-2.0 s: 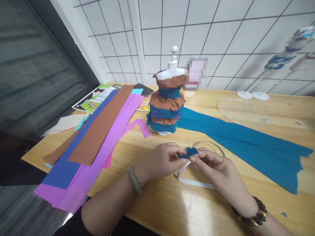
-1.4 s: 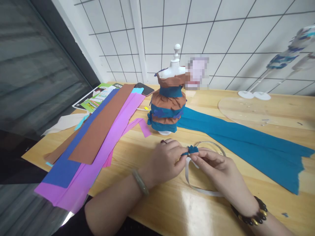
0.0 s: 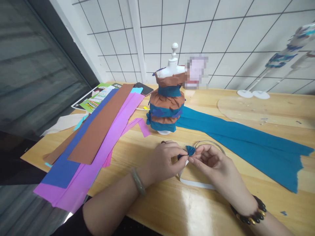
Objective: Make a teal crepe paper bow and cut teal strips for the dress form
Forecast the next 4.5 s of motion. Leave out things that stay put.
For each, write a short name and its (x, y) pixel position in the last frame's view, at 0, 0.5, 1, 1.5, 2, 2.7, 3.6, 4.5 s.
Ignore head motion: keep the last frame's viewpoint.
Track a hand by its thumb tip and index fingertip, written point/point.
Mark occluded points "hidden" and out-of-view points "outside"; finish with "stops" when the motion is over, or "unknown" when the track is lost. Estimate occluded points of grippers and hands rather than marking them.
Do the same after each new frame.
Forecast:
teal crepe paper bow: (190, 151) (188, 147) (189, 148) (185, 143) (185, 143) (185, 143) (182, 144) (181, 141)
white tape strip: (189, 182) (187, 183) (187, 183) (186, 180) (187, 180) (184, 182) (180, 184) (177, 182)
thin tape roll: (209, 151) (209, 151) (209, 151) (209, 151) (209, 151) (209, 151) (202, 158) (196, 147)
yellow and green thread snips: hidden (205, 175) (205, 175) (205, 175) (205, 175) (205, 175) (205, 175) (190, 166)
left hand: (186, 157)/(189, 160) (183, 153)/(186, 156) (185, 153)/(186, 155) (179, 150)/(184, 152) (180, 149)/(184, 152) (180, 148)/(183, 154) (182, 144)/(184, 151) (179, 143)/(183, 150)
right hand: (191, 157)/(197, 153) (192, 156)/(195, 148) (192, 156)/(194, 146) (194, 156)/(195, 153) (198, 153)/(198, 150) (190, 166)/(178, 160) (201, 157)/(203, 161) (190, 168)/(194, 176)

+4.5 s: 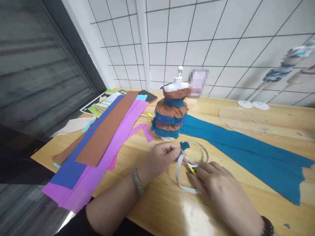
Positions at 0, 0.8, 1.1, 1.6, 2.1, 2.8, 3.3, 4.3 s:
teal crepe paper bow: (184, 147) (177, 142) (180, 143) (180, 149) (182, 153) (185, 156) (186, 157) (190, 166)
white tape strip: (180, 186) (179, 180) (178, 185) (179, 189) (179, 192) (180, 193) (180, 192) (179, 195)
yellow and green thread snips: (192, 170) (187, 170) (198, 183) (229, 192) (220, 186) (209, 177) (208, 171) (211, 175)
left hand: (182, 149)/(186, 156) (178, 144)/(180, 150) (179, 146)/(183, 152) (185, 154)/(180, 152) (186, 160)/(182, 156) (188, 164)/(185, 160) (188, 165)/(187, 162) (189, 174)/(190, 169)
right hand: (192, 174)/(196, 182) (188, 179)/(196, 192) (198, 189)/(216, 202) (235, 200)/(247, 213) unknown

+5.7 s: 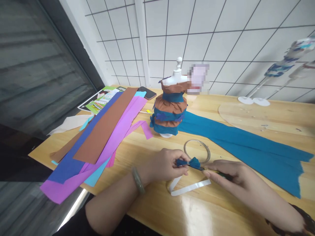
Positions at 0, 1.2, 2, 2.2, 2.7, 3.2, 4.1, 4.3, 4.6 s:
teal crepe paper bow: (190, 163) (185, 149) (180, 146) (182, 146) (182, 146) (190, 165) (191, 163) (193, 162) (192, 158)
white tape strip: (178, 192) (178, 191) (185, 193) (203, 191) (188, 186) stops
yellow and green thread snips: (212, 172) (212, 160) (207, 151) (210, 152) (214, 150) (229, 163) stops
left hand: (188, 170)/(189, 165) (187, 164)/(186, 150) (183, 157)/(181, 147) (183, 158)/(182, 148) (185, 160)/(183, 148) (187, 170)/(192, 167) (188, 168)/(191, 167) (192, 169)/(194, 167) (188, 165)/(193, 160)
right hand: (207, 175)/(199, 172) (211, 163)/(209, 156) (203, 166)/(201, 168) (206, 166)/(205, 169) (208, 165)/(203, 159) (197, 170)/(195, 148) (196, 166)/(192, 152) (197, 165)/(194, 152) (197, 161)/(195, 147)

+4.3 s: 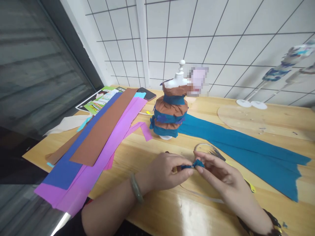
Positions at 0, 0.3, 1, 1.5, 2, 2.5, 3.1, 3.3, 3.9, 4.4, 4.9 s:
left hand: (192, 172)/(194, 170) (188, 169)/(194, 163) (193, 177)/(193, 167) (199, 189)/(198, 165) (193, 170)/(194, 162) (193, 169)/(192, 167) (190, 166)/(187, 164) (192, 168)/(189, 165) (191, 168)/(188, 167) (192, 170)/(188, 167) (192, 168)/(188, 165)
right hand: (198, 168)/(194, 154) (198, 164)/(196, 150) (192, 165)/(192, 149) (200, 166)/(192, 150) (200, 167)/(194, 151) (192, 170)/(192, 149) (197, 164)/(195, 149) (198, 164)/(195, 150) (194, 169)/(190, 163) (195, 168)/(193, 168) (193, 168)/(191, 156)

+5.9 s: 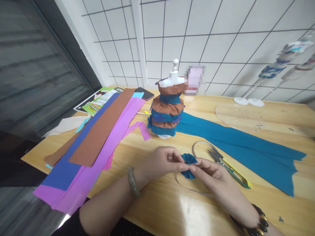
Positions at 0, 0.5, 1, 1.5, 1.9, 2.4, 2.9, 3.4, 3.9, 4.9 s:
teal crepe paper bow: (188, 165) (188, 166) (189, 164) (189, 163) (187, 166) (193, 158) (191, 160) (192, 159) (196, 157) (178, 149)
left hand: (190, 168)/(184, 166) (187, 163)/(185, 158) (188, 167)/(186, 159) (187, 166)/(185, 163) (186, 163)/(185, 161) (189, 165)/(187, 147) (185, 161)/(183, 143) (176, 147)/(173, 138) (172, 143)/(170, 146) (169, 138)/(168, 140)
right hand: (189, 167)/(188, 171) (188, 168)/(187, 170) (189, 166)/(186, 167) (190, 165)/(188, 167) (186, 169)/(184, 168) (194, 160)/(191, 161) (192, 160)/(190, 163) (194, 160)/(191, 163) (199, 158)/(197, 164) (180, 151)/(180, 153)

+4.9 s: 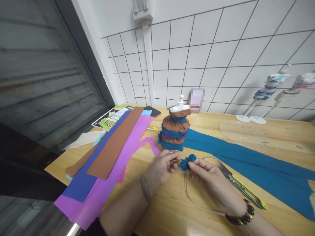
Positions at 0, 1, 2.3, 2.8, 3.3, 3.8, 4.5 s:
teal crepe paper bow: (188, 162) (178, 151) stops
left hand: (178, 152)/(177, 154) (174, 155)/(173, 158) (178, 151)/(171, 162) (177, 151)/(170, 161) (178, 153)/(171, 160) (179, 153)/(171, 163) (180, 153)/(171, 160)
right hand: (189, 164)/(189, 166) (181, 154)/(180, 155) (180, 153)/(178, 156) (180, 156)/(179, 158) (185, 155)/(186, 148) (179, 153)/(182, 145) (187, 150)/(182, 148)

